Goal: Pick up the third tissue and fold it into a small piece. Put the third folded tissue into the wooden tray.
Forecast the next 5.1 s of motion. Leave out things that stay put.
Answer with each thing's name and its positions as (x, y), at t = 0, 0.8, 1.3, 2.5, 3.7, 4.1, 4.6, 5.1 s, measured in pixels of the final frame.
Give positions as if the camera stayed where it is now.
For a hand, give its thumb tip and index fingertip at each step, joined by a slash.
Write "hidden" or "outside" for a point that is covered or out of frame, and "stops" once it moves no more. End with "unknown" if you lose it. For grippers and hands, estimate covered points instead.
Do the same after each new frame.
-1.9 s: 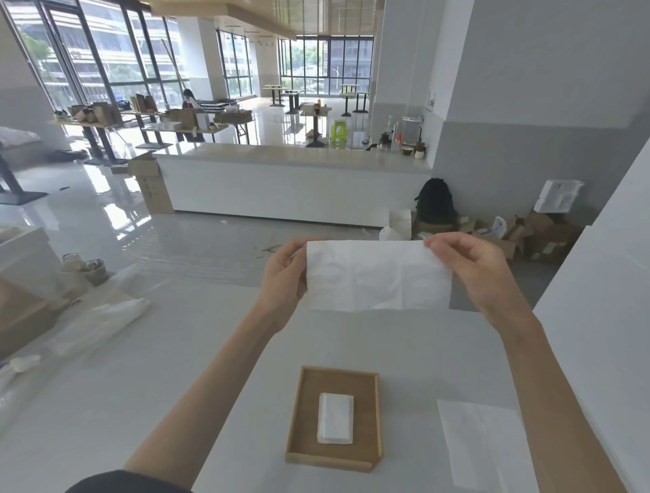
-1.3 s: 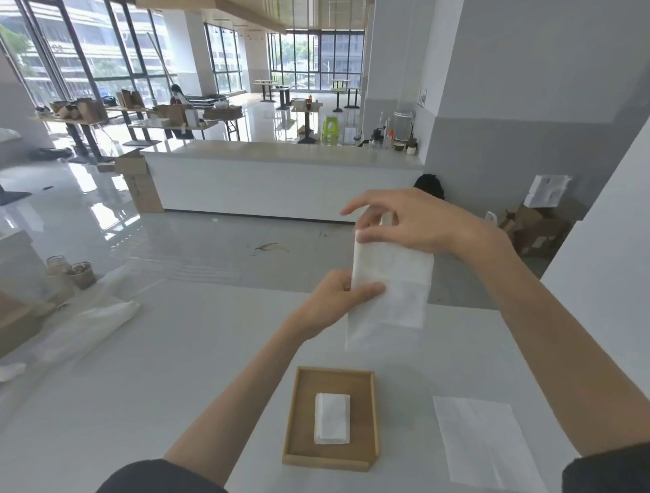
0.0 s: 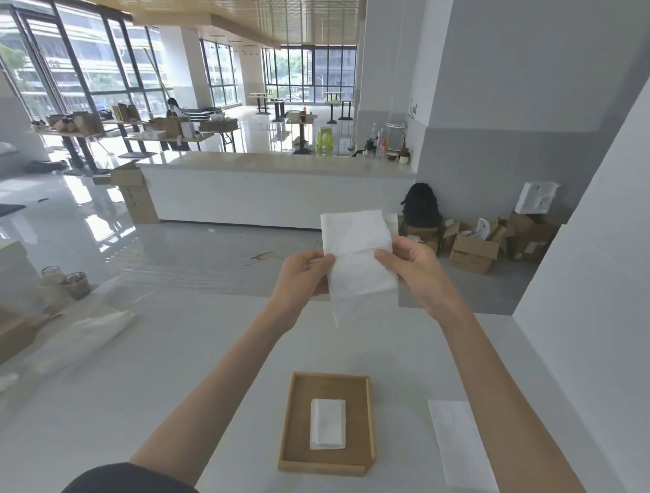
white paper tissue: (359, 262) (360, 264) (356, 268) (362, 280) (334, 328) (323, 365) (329, 415) (327, 418)
left hand: (331, 258)/(340, 262) (327, 248)/(344, 241) (338, 264)/(342, 255) (329, 271)/(342, 268) (318, 313)/(323, 323) (308, 348)/(314, 358) (319, 408)/(320, 409) (319, 423)/(317, 405)
right hand: (378, 253)/(372, 245) (383, 240)/(373, 234) (369, 256)/(375, 233) (382, 270)/(375, 269) (333, 291)/(322, 287) (338, 341)/(332, 339) (340, 414)/(345, 405) (338, 420)/(339, 401)

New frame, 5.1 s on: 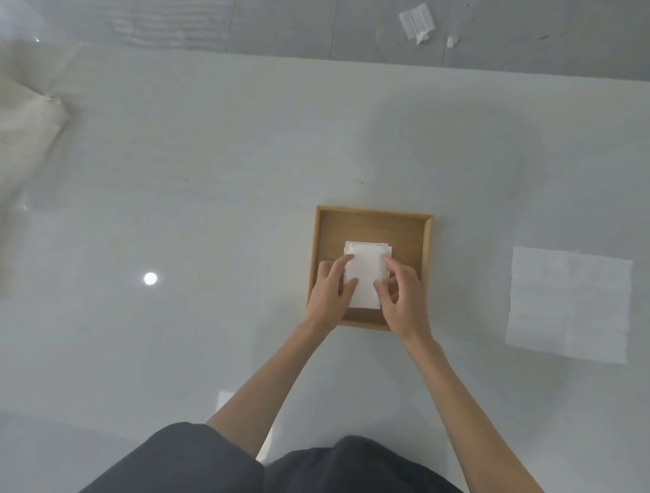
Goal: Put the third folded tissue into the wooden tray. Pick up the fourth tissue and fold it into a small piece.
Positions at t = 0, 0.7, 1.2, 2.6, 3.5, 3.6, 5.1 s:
white paper tissue: (570, 304) (570, 304) (570, 304) (468, 310) (500, 432) (523, 424) hidden
left hand: (354, 280)/(351, 256) (359, 278)/(358, 253) (421, 275)/(430, 254) (466, 304)/(448, 299) (271, 418)/(313, 360) (298, 413)/(349, 349) unknown
right hand: (381, 281)/(383, 257) (382, 283)/(387, 259) (516, 294)/(521, 283) (490, 308)/(469, 295) outside outside unknown

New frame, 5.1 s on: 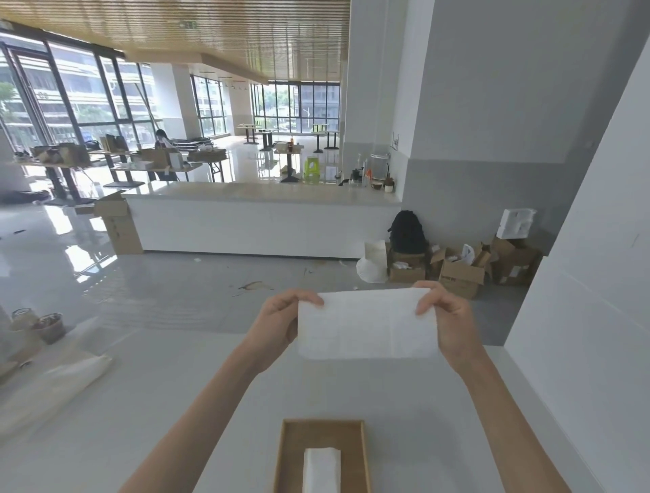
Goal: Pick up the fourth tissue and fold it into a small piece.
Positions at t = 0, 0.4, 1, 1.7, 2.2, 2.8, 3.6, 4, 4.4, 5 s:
white paper tissue: (367, 324) (360, 317) (351, 328) (363, 330) (340, 345) (347, 342) (343, 340) (337, 341) (334, 337) (333, 346)
left hand: (309, 305)/(322, 307) (299, 286)/(308, 283) (292, 294)/(298, 301) (343, 334)/(344, 317) (324, 313)/(329, 317) (321, 323)/(329, 312) (318, 323)/(322, 320) (318, 328)/(317, 320) (312, 331)/(314, 322) (307, 332)/(321, 326)
right hand: (417, 309)/(418, 317) (418, 297)/(413, 297) (405, 301)/(395, 298) (339, 310)/(327, 293) (366, 318)/(356, 323) (366, 321)/(362, 309) (382, 296)/(364, 298) (360, 317)/(362, 301) (349, 325)/(354, 299) (356, 334)/(351, 331)

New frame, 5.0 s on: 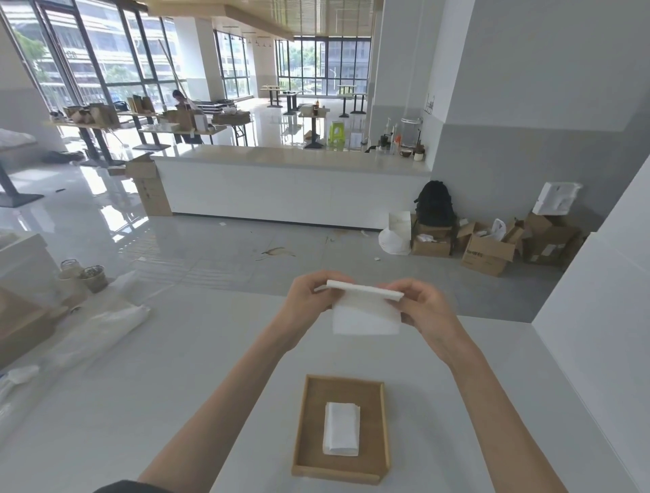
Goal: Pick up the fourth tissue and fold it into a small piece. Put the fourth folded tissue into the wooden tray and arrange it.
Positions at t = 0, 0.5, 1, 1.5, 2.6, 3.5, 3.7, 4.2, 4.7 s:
white paper tissue: (366, 307) (370, 299) (363, 304) (364, 310) (347, 425) (342, 418) stops
left hand: (339, 292)/(354, 287) (339, 293)/(356, 287) (348, 299)/(356, 297) (371, 316)/(381, 308) (333, 422)/(336, 423) (335, 417)/(331, 403) (340, 427)/(334, 405) (339, 430)/(332, 406) (334, 416)/(332, 410)
right hand: (388, 297)/(383, 294) (400, 283)/(385, 285) (382, 288)/(380, 269) (367, 297)/(346, 280) (356, 426)/(353, 426) (353, 426)/(357, 403) (349, 432)/(353, 411) (348, 433)/(355, 412) (354, 411)/(353, 414)

